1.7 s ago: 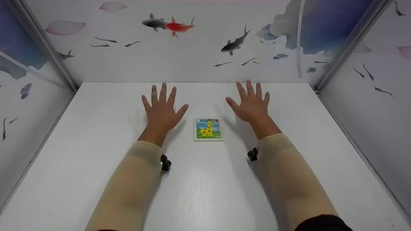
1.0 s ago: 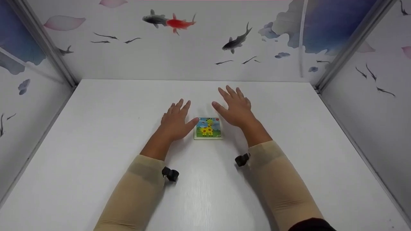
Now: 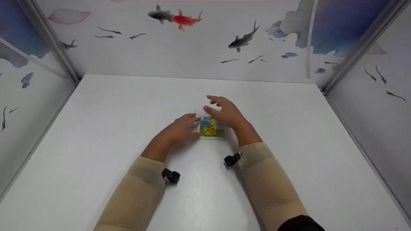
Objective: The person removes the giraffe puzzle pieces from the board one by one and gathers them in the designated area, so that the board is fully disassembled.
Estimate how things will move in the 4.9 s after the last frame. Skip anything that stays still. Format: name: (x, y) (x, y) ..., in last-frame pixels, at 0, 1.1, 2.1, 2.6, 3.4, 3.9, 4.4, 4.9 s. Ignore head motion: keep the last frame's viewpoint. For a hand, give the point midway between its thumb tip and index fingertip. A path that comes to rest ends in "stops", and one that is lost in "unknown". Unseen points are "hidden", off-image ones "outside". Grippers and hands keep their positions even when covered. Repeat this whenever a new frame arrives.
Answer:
blue sky puzzle piece with white patch: (204, 120) (204, 121) (204, 120) (223, 109) (236, 114) stops
right hand: (208, 104) (206, 122) (208, 116) (229, 104) (242, 109) (243, 110) (235, 109) (214, 111)

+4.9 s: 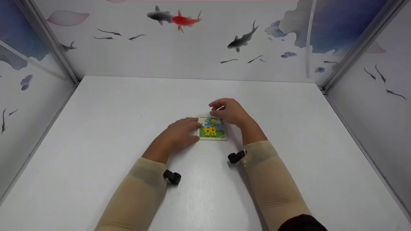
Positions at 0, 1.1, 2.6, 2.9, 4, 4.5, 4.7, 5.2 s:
giraffe head puzzle piece: (212, 121) (211, 121) (214, 117) (230, 110) (251, 115) stops
right hand: (214, 111) (210, 124) (219, 115) (234, 108) (257, 111) (249, 110) (239, 111) (221, 113)

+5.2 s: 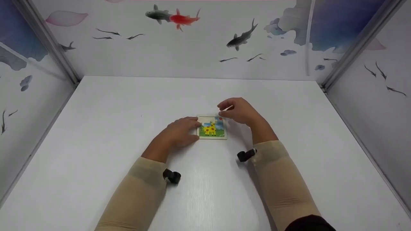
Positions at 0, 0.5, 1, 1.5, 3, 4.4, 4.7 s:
blue puzzle piece with red sun: (219, 119) (218, 120) (218, 120) (218, 118) (258, 109) (264, 116) (264, 116)
right hand: (221, 112) (219, 122) (219, 124) (219, 120) (262, 107) (259, 107) (243, 108)

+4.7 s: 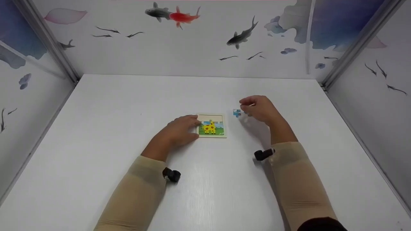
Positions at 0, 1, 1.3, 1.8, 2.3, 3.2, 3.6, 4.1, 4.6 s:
giraffe back puzzle piece with sky and grass: (204, 126) (204, 126) (204, 125) (204, 125) (204, 125) (202, 125) (202, 125) (204, 123) (211, 119)
right hand: (243, 106) (209, 120) (209, 124) (209, 126) (209, 126) (205, 126) (205, 126) (207, 123) (215, 115)

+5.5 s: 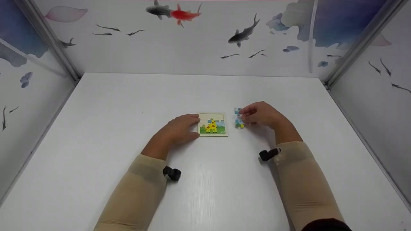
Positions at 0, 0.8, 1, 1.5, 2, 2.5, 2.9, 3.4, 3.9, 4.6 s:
yellow giraffe neck puzzle piece: (213, 124) (213, 124) (213, 124) (213, 124) (212, 124) (212, 124) (212, 123) (212, 122) (231, 115) (256, 119)
right hand: (244, 118) (244, 117) (236, 117) (216, 117) (215, 123) (216, 124) (216, 123) (215, 121) (234, 116) (258, 120)

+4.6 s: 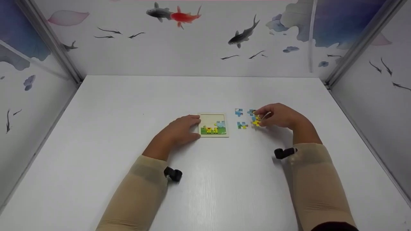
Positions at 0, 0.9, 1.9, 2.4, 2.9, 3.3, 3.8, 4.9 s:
light blue and green puzzle piece: (221, 124) (221, 124) (221, 124) (221, 125) (220, 124) (220, 124) (221, 122) (267, 115)
right hand: (259, 120) (260, 123) (224, 120) (223, 125) (223, 126) (222, 126) (223, 122) (269, 117)

